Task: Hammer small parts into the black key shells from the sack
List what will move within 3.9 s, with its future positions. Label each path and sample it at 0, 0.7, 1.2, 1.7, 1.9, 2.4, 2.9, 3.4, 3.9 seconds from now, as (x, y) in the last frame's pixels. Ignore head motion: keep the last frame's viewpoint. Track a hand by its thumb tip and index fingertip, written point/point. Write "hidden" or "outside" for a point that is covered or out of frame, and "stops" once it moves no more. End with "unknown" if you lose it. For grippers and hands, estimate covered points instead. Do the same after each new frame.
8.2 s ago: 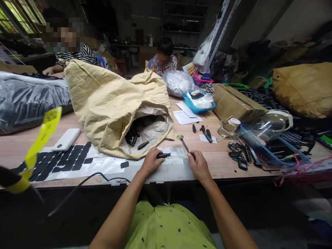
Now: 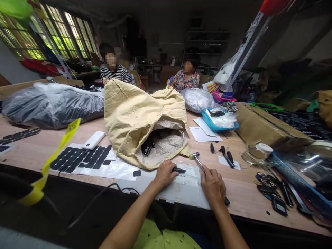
small mallet with yellow tip: (205, 172) (205, 174) (205, 173) (205, 173) (204, 173) (205, 173) (190, 180) (189, 181) (203, 172)
right hand: (204, 171)/(201, 165) (203, 172)/(201, 166) (204, 172)/(201, 165) (203, 172)/(200, 165) (204, 172)/(201, 165) (203, 170)/(200, 164) (194, 188)/(189, 177) (193, 189)/(186, 178) (204, 176)/(200, 168)

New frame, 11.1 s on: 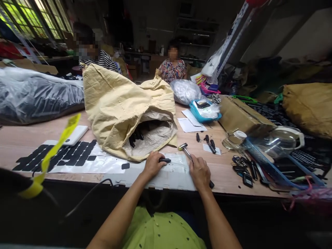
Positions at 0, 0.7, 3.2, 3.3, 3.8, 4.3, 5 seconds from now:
small mallet with yellow tip: (192, 161) (176, 166) (196, 161) stops
left hand: (165, 163)/(166, 160) (165, 162)/(166, 158) (165, 209)/(168, 211) (166, 210)/(167, 209) (138, 143)/(137, 143) (135, 145)/(134, 142) (162, 161)/(161, 158)
right hand: (193, 160)/(190, 155) (179, 170)/(172, 162) (195, 159)/(193, 154) stops

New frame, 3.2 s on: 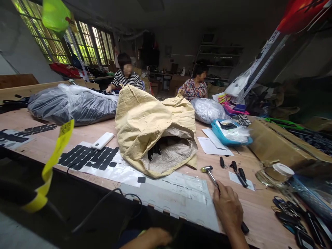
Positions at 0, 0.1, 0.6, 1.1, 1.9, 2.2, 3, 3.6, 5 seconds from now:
small mallet with yellow tip: (219, 190) (218, 189) (218, 189) (218, 189) (217, 188) (212, 181) (193, 190) (211, 188) (209, 190)
left hand: (175, 244)/(179, 248) (177, 246)/(178, 246) (154, 156)/(153, 155) (151, 157)/(150, 154) (177, 181)/(177, 177) stops
right hand: (217, 188)/(214, 181) (217, 188)/(215, 181) (217, 187)/(214, 181) (217, 187)/(214, 180) (215, 186)/(213, 179) (213, 187)/(209, 179) (196, 198)/(189, 186) (210, 189)/(205, 181) (209, 189)/(205, 181)

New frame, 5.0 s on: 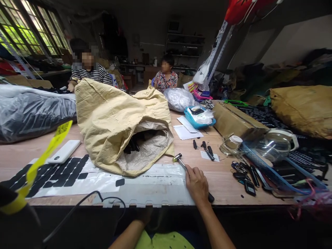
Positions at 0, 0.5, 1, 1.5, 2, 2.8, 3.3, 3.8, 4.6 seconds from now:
small mallet with yellow tip: (188, 172) (188, 172) (187, 172) (188, 171) (180, 176) (174, 178) (188, 168) stops
right hand: (188, 171)/(184, 165) (188, 171)/(185, 165) (188, 171)/(184, 165) (188, 171)/(185, 164) (183, 180)/(178, 172) (178, 185)/(171, 174) (189, 171)/(184, 164) stops

